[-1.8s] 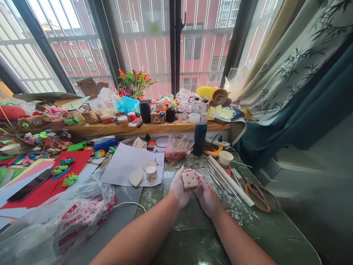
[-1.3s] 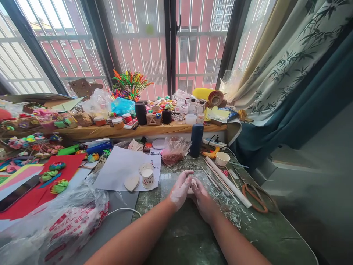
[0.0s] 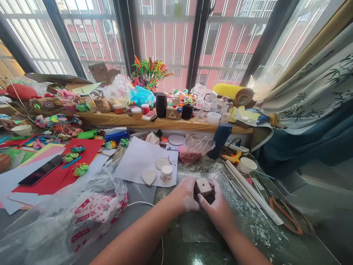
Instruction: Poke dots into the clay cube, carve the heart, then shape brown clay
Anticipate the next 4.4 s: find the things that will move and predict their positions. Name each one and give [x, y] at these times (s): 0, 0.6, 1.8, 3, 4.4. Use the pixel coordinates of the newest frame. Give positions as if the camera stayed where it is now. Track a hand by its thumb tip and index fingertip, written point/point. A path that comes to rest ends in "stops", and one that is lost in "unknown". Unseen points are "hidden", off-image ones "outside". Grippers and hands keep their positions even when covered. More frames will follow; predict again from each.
clay cube with dots: [204, 189] [200, 187] [219, 174] [222, 173] [222, 173]
heart-shaped clay piece: [149, 177] [150, 176] [192, 181] [202, 190] [204, 193]
thin clay carving tool: hidden hidden hidden [238, 187] [228, 206]
left hand: [203, 213]/[200, 185] [152, 187]/[156, 167] [188, 175]/[196, 173] [201, 206]/[206, 182] [196, 201]/[212, 191]
right hand: [200, 194]/[210, 177] [199, 194]/[203, 174] [217, 177]/[224, 162] [239, 187]/[238, 187] [225, 206]/[219, 199]

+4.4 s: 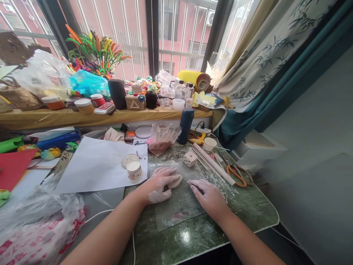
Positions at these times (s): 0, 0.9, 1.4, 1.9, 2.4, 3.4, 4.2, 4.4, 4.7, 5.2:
thin clay carving tool: [196, 187] [193, 176] [193, 178] [193, 177] [191, 179] [193, 186] [191, 188] stops
left hand: [168, 193]/[182, 178] [176, 191]/[179, 174] [173, 192]/[179, 176] [173, 192]/[179, 176] [170, 191]/[179, 177] [174, 188]/[178, 180] stops
right hand: [194, 188]/[188, 183] [193, 173]/[192, 174] [191, 172]/[190, 176] [191, 172]/[189, 177] [196, 176]/[194, 177] [194, 186]/[194, 184] [192, 190]/[190, 188] stops

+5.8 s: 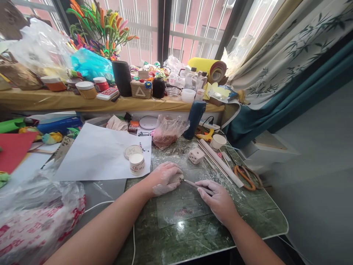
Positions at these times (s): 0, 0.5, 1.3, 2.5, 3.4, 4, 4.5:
thin clay carving tool: [196, 186] [196, 187] [191, 192] [193, 189] [196, 185] [195, 186] [191, 193]
left hand: [178, 185]/[183, 176] [175, 189]/[184, 176] [172, 186]/[183, 175] [172, 186]/[183, 175] [169, 186]/[183, 172] [169, 185]/[182, 170] [172, 184]/[183, 169]

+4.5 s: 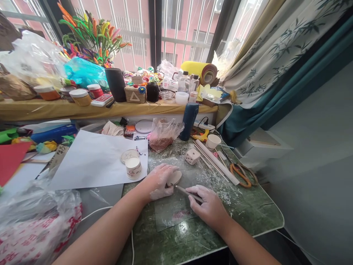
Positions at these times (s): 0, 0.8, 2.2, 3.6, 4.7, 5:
thin clay carving tool: [189, 194] [193, 191] [192, 189] [189, 192] [193, 185] [193, 184]
right hand: [192, 196]/[186, 192] [194, 195]/[190, 192] [194, 194]/[189, 190] [192, 193]/[187, 189] [194, 191]/[190, 187] [195, 188]/[192, 184]

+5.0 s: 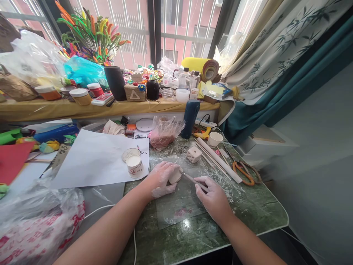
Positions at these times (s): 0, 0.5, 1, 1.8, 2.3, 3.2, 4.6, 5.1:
heart-shaped clay piece: [175, 176] [175, 176] [175, 176] [174, 176] [173, 184] [172, 179] [174, 176] [173, 175]
thin clay carving tool: [195, 182] [194, 183] [195, 181] [196, 184] [200, 184] [194, 183] [203, 172] [198, 174]
left hand: [173, 184]/[181, 170] [173, 184]/[181, 170] [173, 184]/[181, 169] [180, 186]/[183, 169] [184, 187]/[185, 184] [179, 174]/[182, 177] [171, 167]/[167, 158] [171, 188]/[175, 166]
right hand: [197, 186]/[193, 182] [196, 189]/[191, 185] [196, 188]/[192, 184] [197, 187]/[193, 184] [206, 184]/[207, 187] [199, 187]/[195, 190] [209, 175]/[204, 175] [205, 177]/[202, 177]

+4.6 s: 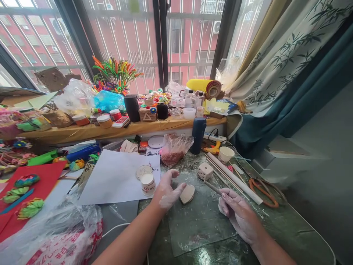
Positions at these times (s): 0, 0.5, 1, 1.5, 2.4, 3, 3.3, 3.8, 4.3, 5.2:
thin clay carving tool: [217, 190] [212, 192] [211, 197] [214, 197] [217, 193] [219, 191] [221, 191] [219, 190] [219, 191] [215, 190]
left hand: [184, 184]/[179, 174] [185, 208]/[188, 183] [189, 211]/[190, 184] [188, 211]/[191, 184] [189, 205]/[189, 186] [189, 211]/[192, 189] [189, 209]/[191, 186] [191, 207]/[190, 186] [191, 214]/[192, 188] [191, 211]/[193, 187]
right hand: [224, 194]/[218, 194] [220, 196]/[216, 195] [214, 200]/[213, 198] [219, 197]/[216, 196] [226, 192]/[222, 190] [230, 189]/[227, 187] [232, 188]/[228, 186] [231, 189]/[229, 186] [231, 189]/[228, 186] [227, 190]/[224, 189]

